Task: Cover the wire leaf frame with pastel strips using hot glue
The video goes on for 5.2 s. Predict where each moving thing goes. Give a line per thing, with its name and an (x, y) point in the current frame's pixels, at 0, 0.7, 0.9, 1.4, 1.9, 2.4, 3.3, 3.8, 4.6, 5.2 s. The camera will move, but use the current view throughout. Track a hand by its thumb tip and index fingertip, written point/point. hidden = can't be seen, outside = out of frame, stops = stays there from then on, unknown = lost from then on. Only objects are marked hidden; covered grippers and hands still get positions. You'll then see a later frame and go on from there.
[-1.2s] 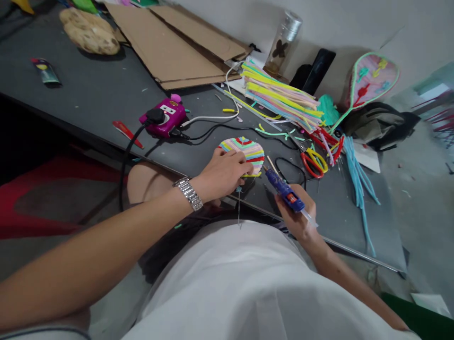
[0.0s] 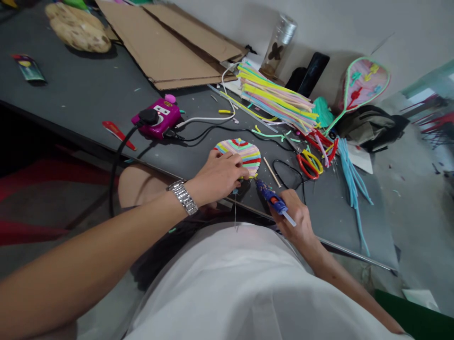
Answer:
blue hot glue gun: (272, 199) (271, 199) (271, 198) (273, 199) (303, 192) (331, 185) (289, 190) (343, 197) (336, 204) (336, 204)

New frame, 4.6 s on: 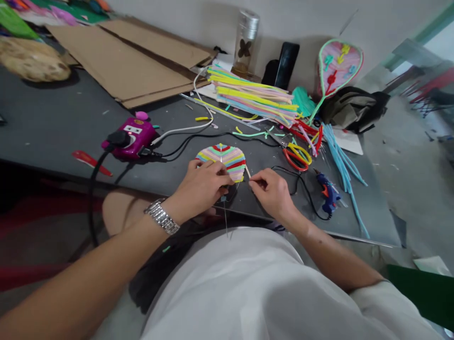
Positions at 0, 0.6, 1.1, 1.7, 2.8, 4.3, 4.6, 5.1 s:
thin wooden stick: (248, 172) (248, 172) (248, 172) (248, 172) (248, 172) (248, 172) (249, 181) (245, 160)
left hand: (224, 188)/(231, 187) (227, 186)/(231, 187) (230, 190)/(228, 191) (233, 191)/(233, 189) (234, 190)/(232, 192) (184, 177)/(196, 173) (191, 180)/(204, 175) (205, 181)/(209, 179)
right hand: (253, 184)/(251, 186) (245, 177)/(246, 182) (245, 177)/(247, 182) (246, 177)/(246, 183) (242, 177)/(241, 182) (253, 175)/(252, 177) (256, 183)/(258, 187) (243, 173)/(250, 171)

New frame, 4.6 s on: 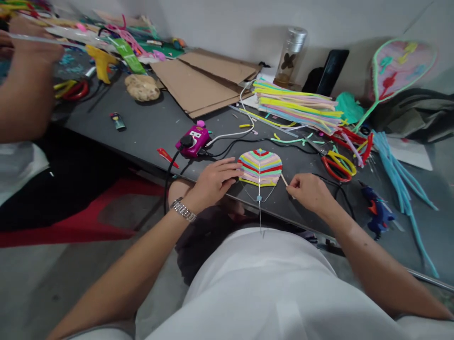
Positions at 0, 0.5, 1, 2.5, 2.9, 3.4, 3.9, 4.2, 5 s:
thin wooden stick: (287, 184) (295, 164) (290, 196) (288, 197) (281, 199) (281, 194) (285, 178) (290, 183) (291, 184)
left hand: (234, 178)/(245, 175) (244, 180)/(248, 179) (254, 196)/(259, 193) (262, 190)/(269, 184) (260, 186)/(269, 184) (261, 186)/(269, 184) (262, 187)/(269, 183) (261, 189)/(269, 183) (261, 191)/(268, 184)
right hand: (290, 188)/(292, 193) (283, 176)/(288, 175) (281, 194)/(279, 195) (281, 194)/(276, 193) (277, 197)/(271, 195) (276, 191)/(271, 193) (277, 179)/(276, 187) (282, 182)/(281, 189) (282, 183)/(279, 187)

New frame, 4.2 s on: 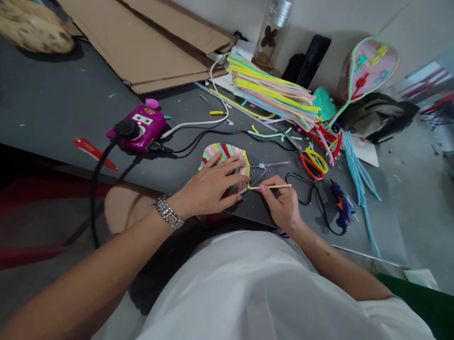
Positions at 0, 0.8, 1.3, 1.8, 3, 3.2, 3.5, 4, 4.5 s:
thin wooden stick: (271, 186) (273, 189) (262, 187) (265, 175) (271, 181) (274, 173) (289, 180) (280, 174) (272, 174)
right hand: (263, 185)/(261, 192) (263, 186)/(259, 191) (253, 186)/(251, 192) (255, 177)/(255, 187) (262, 179)/(259, 185) (267, 174)/(273, 166) (285, 178)/(285, 179) (271, 173)/(265, 182) (265, 174)/(260, 183)

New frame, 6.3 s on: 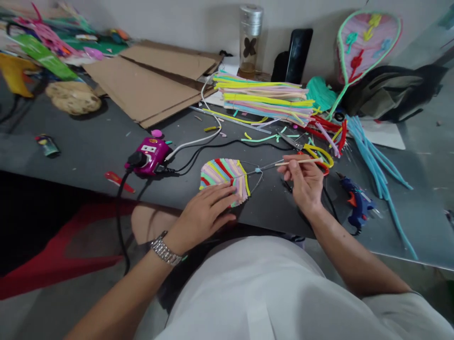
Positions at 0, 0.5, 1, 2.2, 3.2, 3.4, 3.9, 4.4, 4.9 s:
wire leaf frame with pastel strips: (226, 181) (232, 174) (216, 189) (221, 190) (218, 192) (219, 193) (218, 189) (219, 187) (214, 182)
thin wooden stick: (298, 161) (287, 171) (264, 208) (240, 174) (248, 169) (247, 171) (252, 167) (245, 165) (245, 165)
left hand: (232, 213)/(241, 197) (223, 192)/(229, 187) (226, 158)/(227, 158) (237, 193)/(239, 175) (227, 198)/(230, 187) (232, 202)/(233, 197) (222, 202)/(224, 190) (219, 205)/(228, 192) (230, 194)/(234, 188)
right hand: (292, 162)/(283, 161) (272, 165)/(266, 171) (260, 197)/(259, 197) (253, 181)/(249, 185) (256, 175)/(253, 175) (256, 174)/(254, 178) (260, 172)/(253, 168) (248, 177)/(243, 180) (246, 177)/(244, 182)

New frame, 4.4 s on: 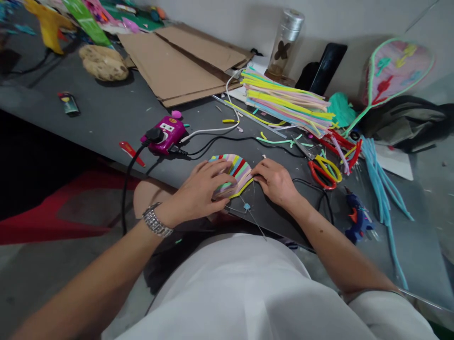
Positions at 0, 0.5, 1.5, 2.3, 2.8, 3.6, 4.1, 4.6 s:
wire leaf frame with pastel strips: (231, 178) (226, 172) (227, 171) (227, 170) (227, 171) (227, 171) (228, 159) (238, 167)
left hand: (224, 197)/(234, 186) (236, 188)/(241, 183) (210, 181)/(221, 176) (216, 187)/(219, 183) (213, 198)/(218, 190) (196, 182)/(191, 165) (237, 194)/(238, 195) (241, 204)/(244, 206)
right hand: (256, 175)/(251, 177) (254, 175)/(251, 179) (255, 174)/(252, 180) (250, 187)/(254, 193) (369, 244)/(372, 261) (244, 211)/(250, 220) (252, 207)/(255, 213) (274, 192)/(274, 193)

